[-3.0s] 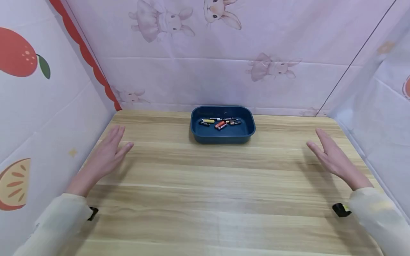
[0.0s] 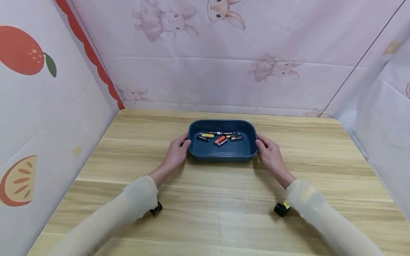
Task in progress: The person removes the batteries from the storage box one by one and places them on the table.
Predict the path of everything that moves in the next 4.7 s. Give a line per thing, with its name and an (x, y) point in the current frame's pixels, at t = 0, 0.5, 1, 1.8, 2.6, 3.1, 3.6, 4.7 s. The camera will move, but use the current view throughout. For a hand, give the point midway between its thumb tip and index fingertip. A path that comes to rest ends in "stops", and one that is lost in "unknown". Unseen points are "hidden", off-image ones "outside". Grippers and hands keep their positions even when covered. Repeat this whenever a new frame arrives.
dark blue storage box: (222, 141) (220, 151) (220, 161) (221, 173) stops
black and copper battery: (236, 138) (236, 138) (236, 138) (236, 138) (236, 138) (236, 138) (236, 138) (230, 174)
left hand: (186, 135) (183, 144) (181, 153) (182, 169) (183, 175) stops
right hand: (253, 136) (253, 148) (255, 158) (257, 170) (255, 163) (240, 160) (235, 165) (224, 176)

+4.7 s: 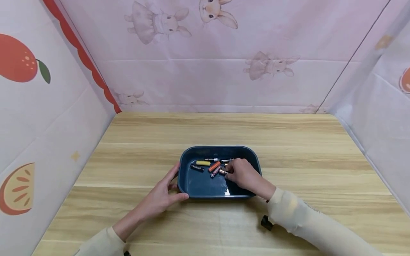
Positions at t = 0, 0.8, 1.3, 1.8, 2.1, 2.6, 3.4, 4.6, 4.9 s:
black and copper battery: (224, 172) (240, 134) (270, 137) (268, 157) (266, 160) (263, 158) stops
right hand: (222, 175) (238, 137) (265, 139) (263, 158) (262, 161) (260, 161) (261, 161) (258, 144) (241, 146)

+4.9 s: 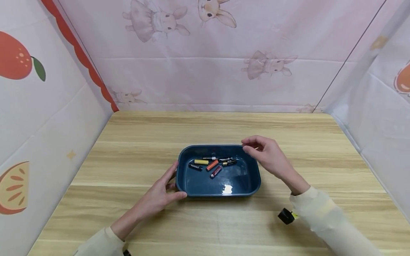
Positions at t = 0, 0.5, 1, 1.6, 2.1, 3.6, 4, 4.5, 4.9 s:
dark red and silver battery: (216, 171) (216, 171) (216, 171) (212, 177) (210, 166) (273, 149) (270, 155) stops
right hand: (240, 145) (218, 161) (215, 169) (210, 179) (210, 171) (269, 153) (266, 158) stops

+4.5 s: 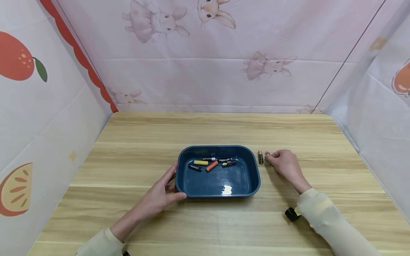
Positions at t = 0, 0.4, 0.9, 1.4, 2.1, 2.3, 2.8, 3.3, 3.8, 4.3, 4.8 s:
black and gold battery: (229, 164) (229, 164) (229, 164) (229, 164) (229, 164) (229, 164) (229, 164) (226, 164) (221, 169) (225, 148) (274, 119)
right hand: (264, 159) (264, 159) (264, 159) (265, 159) (262, 139) (247, 142) (229, 155) (225, 163) (220, 172) (223, 154) (267, 121)

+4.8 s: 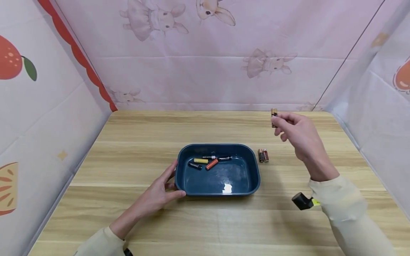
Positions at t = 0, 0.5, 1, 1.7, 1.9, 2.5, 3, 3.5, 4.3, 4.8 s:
black and gold battery: (274, 118) (283, 140) (276, 154) (273, 156) stops
right hand: (267, 120) (277, 141) (272, 157) (270, 159) (269, 158) (269, 159) (269, 158) (270, 146) (219, 156) (212, 160)

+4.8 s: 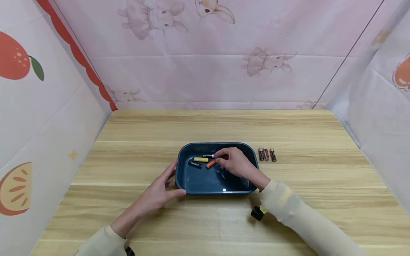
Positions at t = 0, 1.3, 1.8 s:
orange battery: (212, 163) (213, 164) (230, 132)
right hand: (212, 159) (213, 169) (228, 139)

